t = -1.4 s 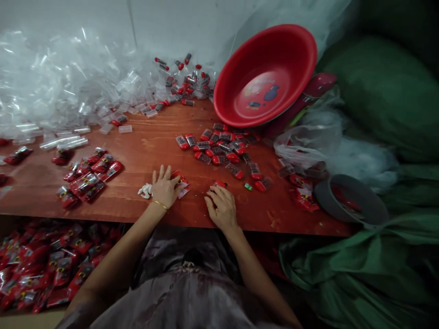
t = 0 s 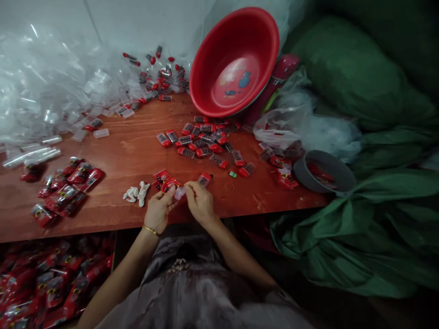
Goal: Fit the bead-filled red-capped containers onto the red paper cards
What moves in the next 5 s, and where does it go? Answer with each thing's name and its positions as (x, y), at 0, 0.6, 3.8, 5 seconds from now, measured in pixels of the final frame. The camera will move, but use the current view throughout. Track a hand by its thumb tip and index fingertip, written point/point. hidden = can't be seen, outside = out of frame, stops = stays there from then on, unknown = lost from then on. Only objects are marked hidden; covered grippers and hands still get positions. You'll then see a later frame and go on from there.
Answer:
red-capped bead container: (204, 179) (210, 181) (193, 191) (202, 182)
red printed card packet: (174, 187) (174, 185) hidden (183, 181)
right hand: (189, 184)/(187, 189) (211, 187)/(214, 180) (194, 193)/(192, 192) (187, 193)/(184, 189)

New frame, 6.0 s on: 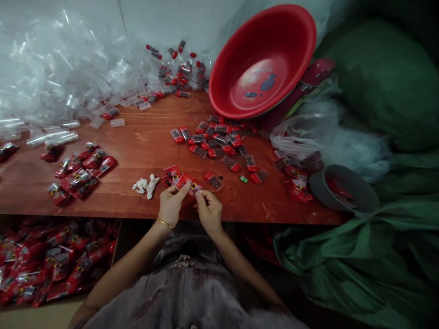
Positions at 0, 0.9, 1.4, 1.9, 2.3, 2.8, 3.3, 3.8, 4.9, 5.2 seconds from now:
red-capped bead container: (214, 181) (213, 180) (207, 204) (203, 200) (198, 194) (195, 195) (202, 194) (192, 191) hidden hidden
red printed card packet: (188, 184) (180, 182) (186, 191) (186, 184) (181, 180) (180, 181) (190, 177) (180, 179) hidden hidden
red-capped bead container: (230, 164) (230, 164) (230, 164) (230, 164) (230, 164) (230, 164) (230, 164) (230, 164) (207, 177) (206, 179)
left hand: (193, 184)/(190, 186) (179, 178)/(177, 185) (186, 186)/(187, 187) (193, 193)/(192, 187) (190, 190)/(189, 192) (193, 187)/(193, 187) (198, 186)/(202, 189) (195, 181)/(196, 183) (152, 185)/(147, 178) (157, 179)/(155, 169)
right hand: (197, 193)/(193, 196) (211, 184)/(218, 178) (206, 212)/(207, 198) (199, 208)/(201, 195) (194, 199)/(197, 190) (191, 200)/(194, 191) (195, 196)/(198, 190) (197, 198)/(193, 199) (215, 183)/(204, 174) (209, 190)/(203, 186)

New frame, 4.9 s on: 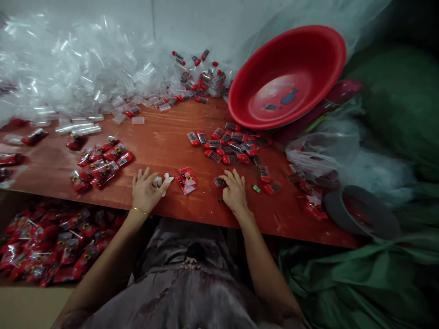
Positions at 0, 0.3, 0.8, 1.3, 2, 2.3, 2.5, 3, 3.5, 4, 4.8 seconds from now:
red-capped bead container: (221, 182) (222, 184) (226, 183) (229, 181) (229, 181) (229, 181) (229, 181) (226, 184) (230, 204) (224, 219) (217, 202)
red printed card packet: (187, 180) (187, 180) (191, 177) (205, 174) (206, 169) (200, 174) (198, 177) (199, 183) (200, 190) (202, 194) (203, 183)
left hand: (167, 183)/(162, 176) (173, 178)/(171, 168) (191, 179)/(191, 176) (201, 185)/(194, 173) (190, 163)/(183, 149) (204, 177)/(202, 182) (205, 180)/(202, 180) (202, 183)/(197, 187) (204, 185)/(199, 191) (209, 192)/(206, 197) (213, 196)/(209, 194)
right hand: (228, 189)/(218, 179) (222, 195)/(216, 190) (218, 196)/(214, 192) (209, 180)/(207, 193) (213, 172)/(209, 184) (206, 178)/(203, 190) (210, 181)/(205, 190) (224, 191)/(227, 179) (228, 208)/(224, 200) (219, 222)/(214, 218) (212, 203)/(213, 202)

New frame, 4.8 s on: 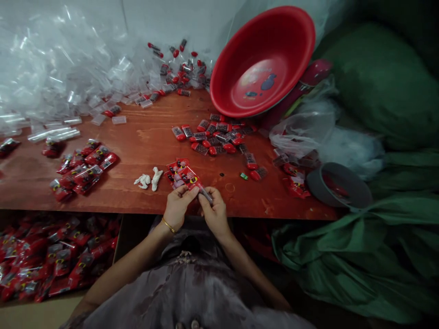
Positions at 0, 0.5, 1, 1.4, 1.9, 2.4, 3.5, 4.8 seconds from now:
red-capped bead container: (204, 193) (200, 189) (201, 185) (199, 182) (195, 182) hidden hidden hidden
red-capped bead container: (258, 174) (258, 174) (258, 174) (258, 174) (258, 174) (257, 172) hidden (246, 183)
red printed card packet: hidden hidden hidden hidden hidden (180, 171) (191, 163) (192, 176)
left hand: (199, 188)/(196, 186) (202, 182)/(200, 183) (200, 181)/(208, 185) (201, 184)/(204, 191) (205, 185)/(206, 189) (86, 146)/(110, 150) unknown
right hand: (200, 195)/(201, 194) (196, 193)/(198, 192) (201, 193)/(198, 195) (201, 192)/(198, 195) (195, 191)/(199, 199) (258, 176)/(255, 165) (193, 168)/(194, 178) (243, 187)/(244, 181)

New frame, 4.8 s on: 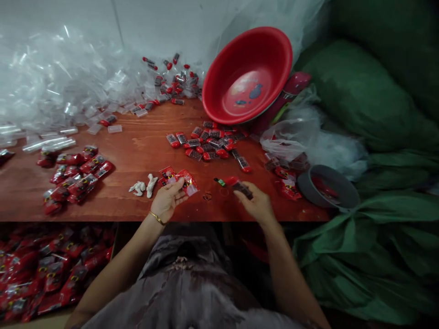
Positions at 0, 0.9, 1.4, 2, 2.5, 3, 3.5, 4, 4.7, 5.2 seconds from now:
red-capped bead container: (239, 187) (197, 204) (195, 196) (197, 187) (193, 190) (193, 201) (192, 198) (194, 191) (199, 186) (196, 190)
red printed card packet: (185, 182) (182, 186) (183, 180) (187, 170) (180, 175) (174, 175) (178, 180) (180, 174) (188, 170) (180, 170)
left hand: (186, 178)/(183, 183) (189, 193)/(185, 190) (190, 188)/(190, 190) (190, 190)/(193, 189) (182, 178)/(182, 189) (174, 173)/(169, 180) (178, 177)/(173, 183) (186, 183)/(179, 186) (193, 188)/(190, 188) (181, 172)/(181, 181)
right hand: (236, 192)/(237, 185) (195, 207)/(194, 207) (192, 200)/(191, 198) (195, 193)/(192, 192) (194, 194)/(192, 194) (200, 207)/(193, 195) (197, 206)/(191, 193) (197, 199)/(193, 186) (198, 192)/(201, 181) (196, 194)/(198, 184)

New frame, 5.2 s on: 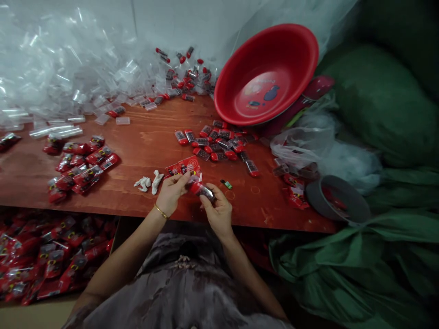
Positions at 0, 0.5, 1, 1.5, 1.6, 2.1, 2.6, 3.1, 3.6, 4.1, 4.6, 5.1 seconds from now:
red-capped bead container: (202, 190) (206, 191) (211, 189) (212, 188) (212, 188) (214, 189) (207, 205) (199, 210) (199, 209) (202, 207) (201, 212) (198, 202)
red printed card packet: (190, 169) (197, 205) (190, 200) (185, 198) (183, 198) (183, 195) (185, 194) (183, 192) (182, 190) (184, 192) (186, 192) (189, 191)
left hand: (192, 172)/(190, 180) (197, 204)/(185, 211) (197, 205)/(194, 201) (186, 194)/(181, 197) (185, 192)/(181, 197) (181, 191)/(179, 196) (185, 192)/(184, 197) (185, 192)/(184, 195) (183, 189)/(182, 194) (186, 191)/(183, 195) (187, 193)/(187, 193) (194, 193)/(192, 196)
right hand: (203, 195)/(206, 185) (205, 196)/(200, 187) (200, 201)/(196, 205) (213, 192)/(199, 190) (216, 190)/(203, 188) (217, 193)/(218, 192) (214, 212)/(207, 216) (204, 215)/(200, 220) (205, 214)/(201, 217) (206, 215)/(203, 215) (205, 215)/(201, 221) (201, 207)/(195, 207)

